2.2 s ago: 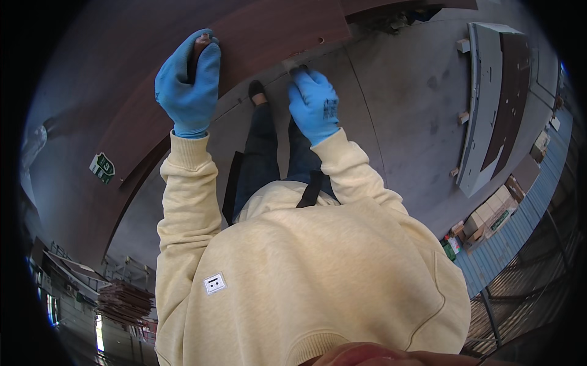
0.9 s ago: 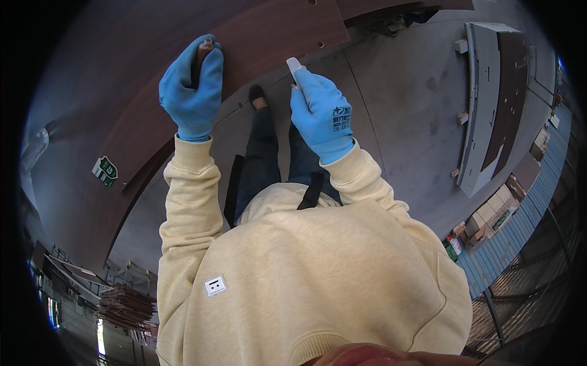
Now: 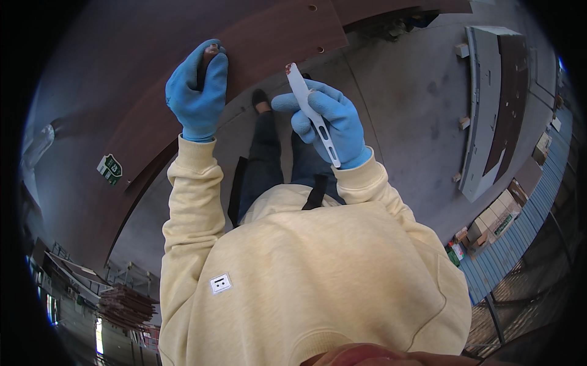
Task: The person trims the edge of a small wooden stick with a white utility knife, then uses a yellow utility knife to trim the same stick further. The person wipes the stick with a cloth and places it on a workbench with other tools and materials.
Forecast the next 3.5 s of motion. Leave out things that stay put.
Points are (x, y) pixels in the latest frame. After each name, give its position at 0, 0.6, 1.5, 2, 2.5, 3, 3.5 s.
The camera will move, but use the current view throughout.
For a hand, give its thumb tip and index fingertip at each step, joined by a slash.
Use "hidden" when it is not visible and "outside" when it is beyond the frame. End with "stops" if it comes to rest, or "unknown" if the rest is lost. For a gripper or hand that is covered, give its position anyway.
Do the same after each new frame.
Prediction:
white plastic scraper knife: (311, 113) (314, 123) (327, 124) (328, 125) (329, 126) (336, 111) (303, 75)
small brown stick: (208, 58) (259, 90) (274, 92) (273, 95) (275, 96) (231, 79) (201, 69)
left hand: (219, 56)/(211, 43) (265, 99)/(267, 82) (268, 103)/(280, 85) (270, 106)/(279, 87) (266, 106)/(282, 89) (237, 86)/(237, 72) (211, 69)/(206, 57)
right hand: (317, 90)/(293, 78) (316, 99)/(288, 93) (326, 103)/(295, 97) (326, 103)/(296, 99) (326, 102)/(299, 101) (341, 89)/(312, 82) (303, 90)/(304, 74)

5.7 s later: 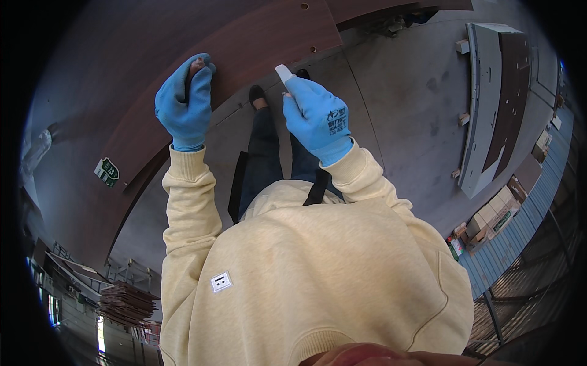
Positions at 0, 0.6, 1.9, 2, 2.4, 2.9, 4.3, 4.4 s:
white plastic scraper knife: (287, 78) (320, 103) (294, 76) (295, 75) (297, 76) (294, 72) (300, 79) (296, 77)
right hand: (289, 95)/(285, 73) (318, 81)/(308, 75) (295, 92)/(295, 69) (297, 90)/(295, 67) (298, 93)/(298, 80) (296, 91)/(296, 74) (302, 97)/(300, 84) (298, 95)/(295, 78)

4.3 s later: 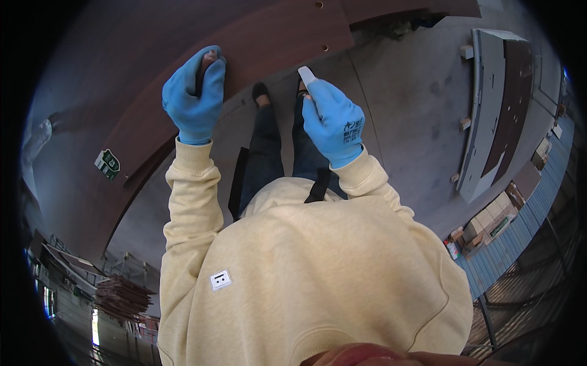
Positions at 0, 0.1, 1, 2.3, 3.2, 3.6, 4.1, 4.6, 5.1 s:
white plastic scraper knife: (308, 78) (304, 75) (300, 72) (329, 102) (300, 78) (309, 80) (297, 73) (301, 86) (317, 115)
small brown stick: (207, 63) (205, 65) (204, 66) (205, 64) (203, 65) (205, 65) (205, 64) (206, 65) (262, 82)
left hand: (215, 63)/(209, 51) (214, 63)/(209, 51) (216, 62)/(210, 52) (211, 63)/(208, 51) (216, 63)/(209, 52) (215, 62)/(209, 51) (215, 62)/(211, 51) (217, 61)/(209, 51) (270, 89)/(269, 72)
right hand: (310, 96)/(307, 83) (306, 93)/(303, 76) (304, 89)/(299, 67) (330, 83)/(315, 73) (303, 95)/(302, 88) (310, 98)/(310, 81) (296, 91)/(296, 64) (302, 99)/(297, 83) (323, 91)/(295, 80)

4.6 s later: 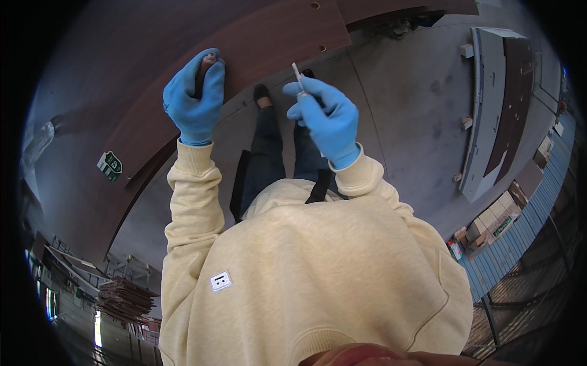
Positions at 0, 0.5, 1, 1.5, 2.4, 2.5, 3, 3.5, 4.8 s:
white plastic scraper knife: (301, 86) (317, 114) (329, 122) (336, 121) (335, 120) (335, 120) (337, 120) (324, 81) (312, 78)
small brown stick: (206, 66) (261, 82) (279, 84) (287, 83) (284, 85) (283, 85) (284, 88) (215, 59) (216, 59)
left hand: (217, 62)/(210, 52) (269, 89)/(268, 72) (279, 95)/(284, 76) (283, 92)/(295, 76) (279, 92)/(292, 77) (281, 93)/(292, 78) (280, 97)/(291, 83) (224, 62)/(221, 50) (226, 60)/(222, 48)
right hand: (302, 99)/(297, 83) (322, 90)/(294, 80) (328, 98)/(302, 94) (335, 97)/(307, 93) (334, 98)/(306, 92) (333, 97)/(306, 95) (332, 96)/(308, 95) (329, 87)/(318, 73) (313, 96)/(314, 81)

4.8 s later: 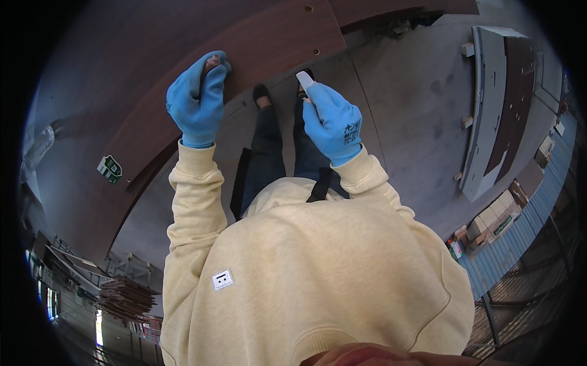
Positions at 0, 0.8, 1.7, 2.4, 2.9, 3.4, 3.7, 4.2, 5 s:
white plastic scraper knife: (306, 82) (301, 75) (287, 87) (293, 86) (311, 86) (278, 92) (288, 102) (289, 79) (293, 80)
right hand: (308, 100)/(308, 85) (302, 94)/(301, 78) (291, 105)/(288, 90) (300, 98)/(292, 85) (313, 89)/(306, 79) (283, 101)/(276, 90) (291, 104)/(282, 94) (290, 93)/(292, 76) (297, 99)/(297, 76)

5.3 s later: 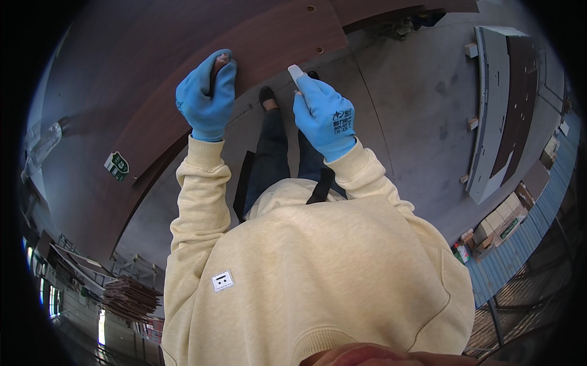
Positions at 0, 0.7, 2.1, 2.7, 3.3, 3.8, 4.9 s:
white plastic scraper knife: (297, 75) (295, 79) (297, 76) (308, 72) (306, 70) (312, 86) (266, 113)
right hand: (296, 97)/(298, 73) (298, 96)/(296, 76) (300, 95)/(298, 77) (308, 89)/(309, 64) (307, 86)/(308, 68) (313, 106)/(313, 91) (275, 128)/(268, 108)

